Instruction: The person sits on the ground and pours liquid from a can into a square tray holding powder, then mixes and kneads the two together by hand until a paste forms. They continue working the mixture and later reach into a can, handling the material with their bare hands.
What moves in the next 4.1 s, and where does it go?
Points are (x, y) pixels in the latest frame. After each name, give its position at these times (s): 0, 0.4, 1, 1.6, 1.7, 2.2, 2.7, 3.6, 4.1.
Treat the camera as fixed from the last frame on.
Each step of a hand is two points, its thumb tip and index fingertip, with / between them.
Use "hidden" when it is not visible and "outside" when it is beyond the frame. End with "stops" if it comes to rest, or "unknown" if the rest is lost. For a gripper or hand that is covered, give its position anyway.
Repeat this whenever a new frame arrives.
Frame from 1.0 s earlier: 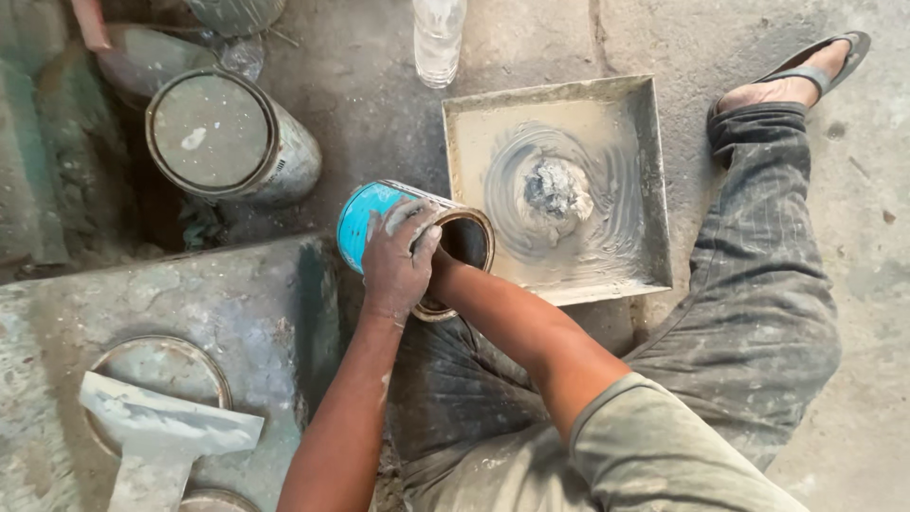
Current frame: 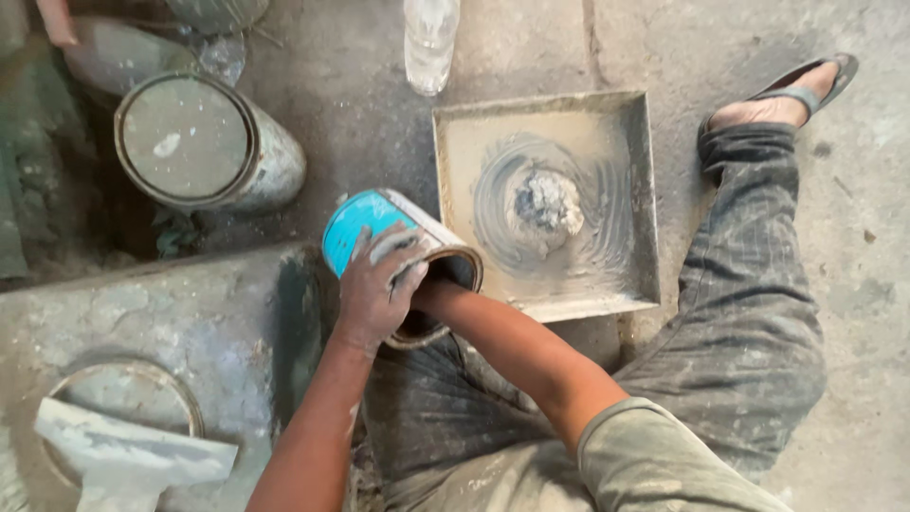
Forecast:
open blue and white paint can: (401, 266) (405, 266) (406, 258) (406, 243) (400, 235) (367, 148) (346, 83) (390, 265) (388, 264)
left hand: (425, 264)/(425, 246) (438, 265)/(437, 248) (435, 245)/(433, 227) (401, 193)/(397, 173) (390, 189)/(378, 160) (346, 106)/(333, 72) (312, 47)/(298, 7) (390, 248)/(387, 210) (389, 248)/(390, 212)
right hand: (389, 243)/(370, 226) (438, 246)/(430, 229) (413, 216)/(396, 196) (501, 264)/(493, 256) (552, 236)/(545, 233) (571, 213)/(571, 203) (565, 221)/(566, 208) (385, 253)/(372, 232) (367, 254)/(353, 231)

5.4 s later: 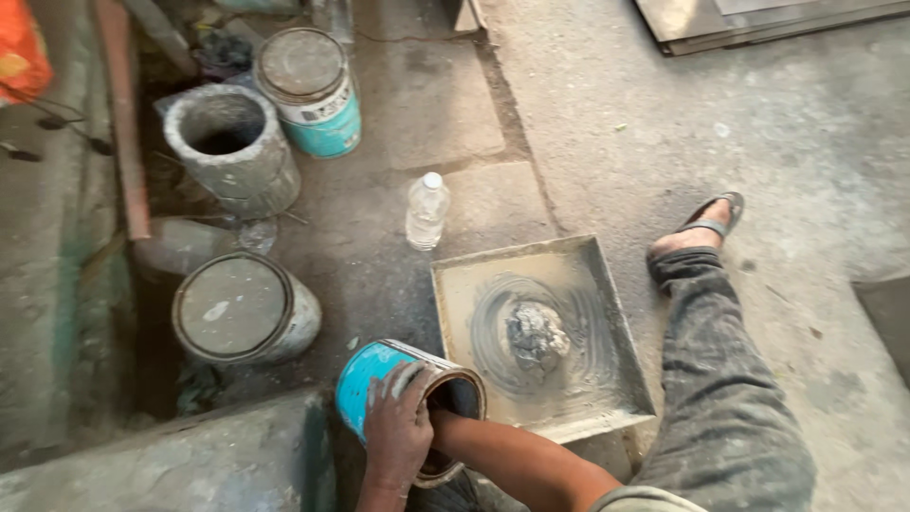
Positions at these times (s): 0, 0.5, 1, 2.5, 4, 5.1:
left hand: (422, 402)/(427, 370) (419, 400)/(428, 367) (414, 398)/(424, 364) (420, 360)/(419, 349) (439, 375)/(436, 363) (434, 385)/(430, 372)
right hand: (411, 384)/(405, 353) (407, 372)/(399, 342) (414, 399)/(404, 378) (426, 379)/(408, 369) (419, 357)/(405, 343) (437, 369)/(428, 353)

